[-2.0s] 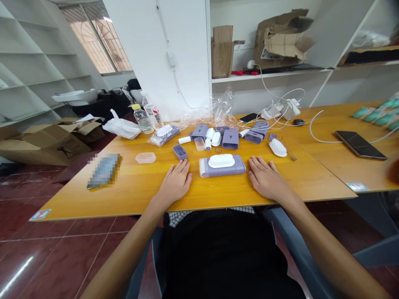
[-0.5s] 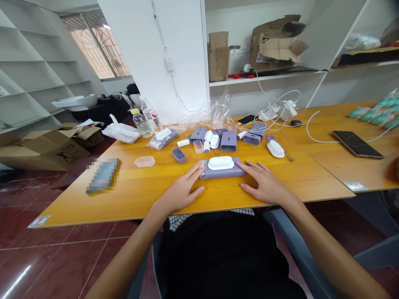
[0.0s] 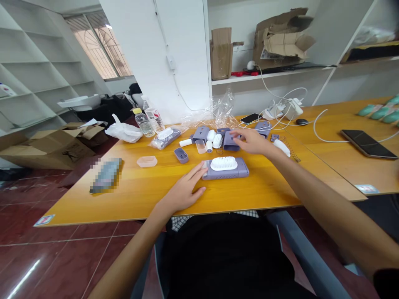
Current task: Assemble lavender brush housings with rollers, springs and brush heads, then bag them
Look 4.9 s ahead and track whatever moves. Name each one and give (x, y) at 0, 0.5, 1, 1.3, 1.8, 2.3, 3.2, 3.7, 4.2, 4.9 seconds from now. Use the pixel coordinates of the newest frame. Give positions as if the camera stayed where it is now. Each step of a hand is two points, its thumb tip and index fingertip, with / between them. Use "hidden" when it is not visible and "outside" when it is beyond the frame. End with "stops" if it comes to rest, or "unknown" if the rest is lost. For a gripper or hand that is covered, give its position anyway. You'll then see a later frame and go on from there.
clear plastic bag: (224, 109) (221, 105) (185, 160) (184, 168) (184, 172) (195, 171) (212, 171) (217, 180) (221, 186) (225, 185)
left hand: (204, 188)/(209, 169) (205, 187)/(209, 169) (192, 180)/(177, 151) (175, 186)/(187, 154) (166, 185)/(180, 154) (159, 183)/(173, 153) (189, 173)/(183, 169) (189, 185)/(183, 173) (189, 192)/(184, 169) (199, 196)/(201, 191)
right hand: (235, 140)/(228, 134) (217, 125)/(211, 118) (187, 178)/(165, 165) (187, 195)/(169, 170) (217, 152)/(218, 133) (230, 150)/(227, 139) (236, 159)/(231, 149) (244, 166)/(239, 152) (246, 174)/(242, 162) (247, 172)/(244, 161)

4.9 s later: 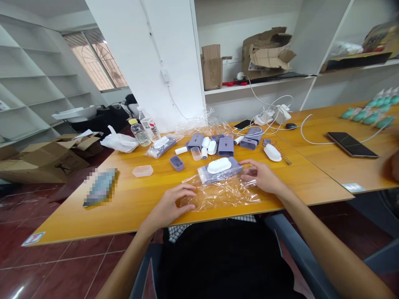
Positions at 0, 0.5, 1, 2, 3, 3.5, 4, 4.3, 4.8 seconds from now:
assembled lavender brush with white head: (220, 170) (220, 170) (220, 170) (220, 170) (230, 162) (239, 157) (240, 164) (242, 165) (239, 170)
clear plastic bag: (219, 191) (217, 191) (219, 200) (209, 193) (200, 189) (197, 187) (190, 187) (189, 188) (185, 186)
left hand: (195, 203)/(196, 198) (182, 195)/(184, 193) (188, 199)/(196, 199) (183, 193)/(187, 194) (179, 203)/(187, 190) (217, 189)/(216, 174) (206, 183)/(209, 185) (204, 183)/(208, 184) (201, 176)/(204, 178)
right hand: (241, 177)/(239, 166) (241, 179)/(238, 167) (239, 181)/(234, 168) (239, 181)/(236, 168) (237, 176)/(237, 163) (245, 172)/(248, 159) (246, 179)/(248, 162) (247, 182)/(248, 163) (247, 184)/(246, 164)

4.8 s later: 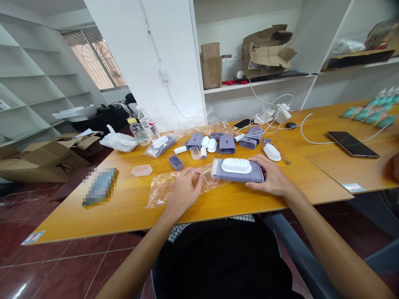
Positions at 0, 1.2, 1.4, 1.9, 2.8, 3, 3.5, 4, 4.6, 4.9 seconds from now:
assembled lavender brush with white head: (237, 170) (224, 181) (224, 182) (224, 184) (217, 187) (214, 185) (211, 188) (205, 184) stops
clear plastic bag: (184, 186) (182, 184) (182, 185) (184, 187) (188, 187) (188, 185) (186, 184) (189, 186) stops
left hand: (200, 175)/(202, 177) (209, 180)/(210, 173) (208, 178)/(210, 177) (215, 187)/(212, 169) (217, 191)/(216, 175) (216, 190)/(215, 173) (220, 191)/(218, 175) (204, 196)/(204, 169) (211, 194)/(209, 168) (213, 193)/(212, 170)
right hand: (245, 183)/(245, 164) (235, 193)/(229, 173) (236, 193)/(228, 174) (238, 200)/(229, 175) (240, 201)/(225, 179) (234, 199)/(223, 181) (224, 200)/(217, 186) (224, 194)/(221, 183) (225, 193)/(225, 191) (221, 197)/(227, 191)

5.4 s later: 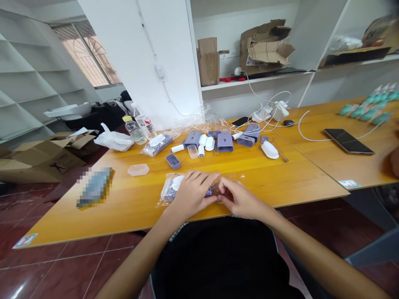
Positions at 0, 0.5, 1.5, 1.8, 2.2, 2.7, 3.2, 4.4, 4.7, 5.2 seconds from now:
assembled lavender brush with white head: (184, 188) (196, 185) (196, 189) (203, 199) (208, 204) (211, 201) (214, 192) (220, 220) (219, 220) (215, 214)
clear plastic bag: (196, 188) (200, 185) (200, 185) (204, 194) (208, 199) (211, 197) (213, 182) (217, 209) (216, 209) (213, 205)
left hand: (221, 197)/(219, 177) (191, 198)/(192, 172) (190, 185)/(194, 173) (192, 181)/(199, 176) (203, 187)/(206, 174) (205, 184)/(207, 169) (202, 174)/(197, 161) (207, 176)/(204, 175) (206, 177)/(201, 176) (204, 174)/(199, 171)
right hand: (221, 198)/(224, 196) (229, 187)/(236, 186) (239, 170)/(242, 172) (227, 179)/(229, 175) (225, 183)/(223, 179) (225, 178)/(226, 174) (227, 174)/(223, 170) (223, 175)/(224, 177) (226, 175)/(230, 173) (227, 172)/(231, 168)

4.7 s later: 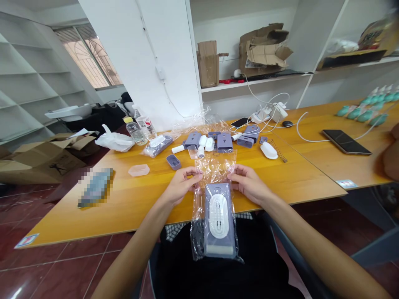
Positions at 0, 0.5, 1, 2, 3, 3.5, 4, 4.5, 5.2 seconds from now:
assembled lavender brush with white head: (219, 219) (215, 214) (211, 209) (217, 181) (217, 184) stops
clear plastic bag: (216, 208) (213, 205) (210, 202) (216, 176) (216, 180) stops
left hand: (206, 177)/(201, 177) (204, 175)/(199, 172) (197, 177)/(195, 173) (203, 162)/(196, 161) (200, 162)/(195, 157) (198, 159)/(193, 158) (200, 161)/(195, 161) (202, 164)/(198, 158) (199, 162)/(195, 161)
right hand: (225, 176)/(229, 173) (226, 173)/(230, 169) (214, 174)/(216, 165) (213, 159)/(221, 155) (215, 157)/(216, 153) (219, 155)/(214, 148) (218, 156)/(215, 152) (217, 161)/(214, 154) (222, 159)/(223, 157)

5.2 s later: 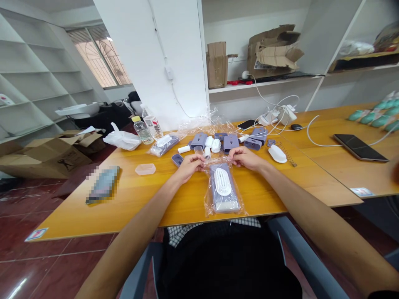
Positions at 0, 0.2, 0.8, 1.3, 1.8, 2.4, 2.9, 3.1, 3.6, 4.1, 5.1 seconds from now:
left hand: (206, 163)/(202, 162) (207, 162)/(202, 162) (209, 160)/(205, 157) (207, 160)/(205, 159) (208, 161)/(202, 161) (206, 163)/(201, 162) (206, 160)/(201, 161) (204, 156)/(203, 160) (209, 162)/(202, 160) (207, 159)/(201, 157) (203, 170)/(216, 166)
right hand: (230, 160)/(231, 159) (228, 159)/(232, 158) (225, 151)/(230, 154) (225, 156)/(223, 155) (225, 159)/(224, 152) (226, 159)/(230, 158) (228, 158)/(230, 156) (228, 158)/(230, 157) (224, 161)/(225, 157) (225, 158)/(223, 155) (229, 164)/(221, 167)

